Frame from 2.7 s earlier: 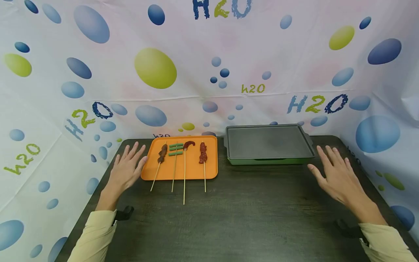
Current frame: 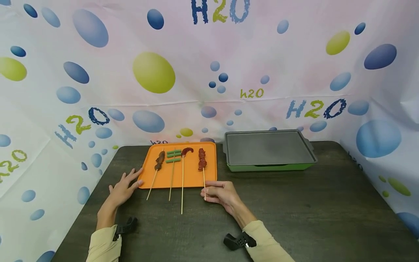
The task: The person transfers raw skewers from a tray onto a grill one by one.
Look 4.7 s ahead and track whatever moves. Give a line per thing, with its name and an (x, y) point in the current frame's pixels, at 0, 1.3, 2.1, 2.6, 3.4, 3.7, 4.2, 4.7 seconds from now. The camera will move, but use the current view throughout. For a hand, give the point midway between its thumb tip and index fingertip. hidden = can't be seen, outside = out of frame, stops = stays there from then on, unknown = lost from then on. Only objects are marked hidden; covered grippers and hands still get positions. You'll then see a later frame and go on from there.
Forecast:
red meat skewer: (203, 167) (225, 152) (240, 151) stops
right hand: (204, 186) (227, 174) (244, 170) (247, 168) (211, 187) (200, 193) (187, 199) (181, 195)

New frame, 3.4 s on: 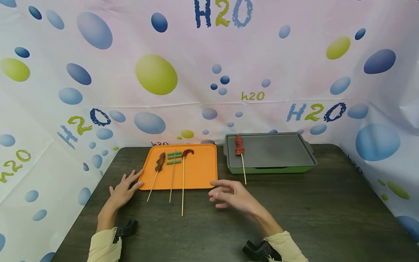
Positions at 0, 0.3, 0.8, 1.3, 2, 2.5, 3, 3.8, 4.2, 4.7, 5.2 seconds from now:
octopus tentacle skewer: (183, 175) (183, 175) (183, 175) (183, 175) (186, 173) (192, 171) (207, 167) (232, 165) (244, 160) (253, 159) (256, 160)
right hand: (212, 189) (201, 195) (187, 200) (181, 197) (185, 197) (193, 197) (208, 194) (234, 189) (247, 183) (256, 181) (258, 181)

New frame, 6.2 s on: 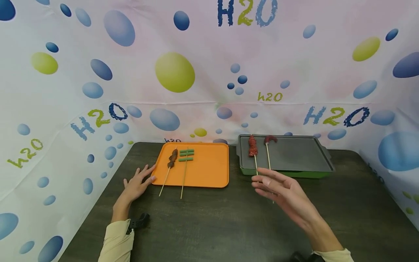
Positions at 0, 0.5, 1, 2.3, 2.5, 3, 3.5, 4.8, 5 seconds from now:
green vegetable skewer: (187, 161) (187, 161) (187, 161) (187, 161) (188, 160) (190, 152) (195, 147) (239, 142) (247, 139)
right hand: (260, 175) (220, 183) (200, 185) (185, 183) (186, 183) (191, 184) (198, 183) (247, 183) (257, 180)

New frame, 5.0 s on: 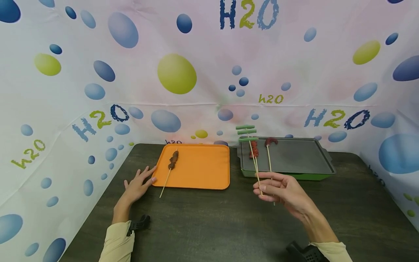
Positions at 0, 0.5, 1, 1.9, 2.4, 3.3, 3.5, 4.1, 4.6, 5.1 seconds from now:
green vegetable skewer: (249, 140) (270, 141) (288, 143) (293, 151) stops
right hand: (258, 181) (280, 180) (298, 180) (306, 184) (309, 174) (218, 185) (200, 189) (173, 186) (168, 183) (169, 185)

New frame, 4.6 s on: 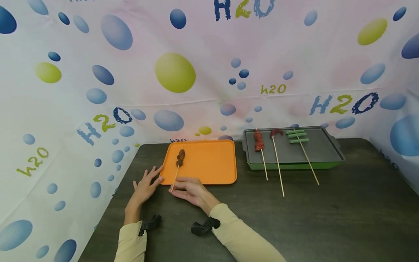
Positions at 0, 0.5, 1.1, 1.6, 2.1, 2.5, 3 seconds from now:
brown meat skewer: (179, 163) (179, 161) (188, 157) (204, 156) (230, 154) (259, 140) (299, 131)
right hand: (174, 181) (175, 183) (188, 184) (210, 187) (242, 188) (272, 176) (309, 166)

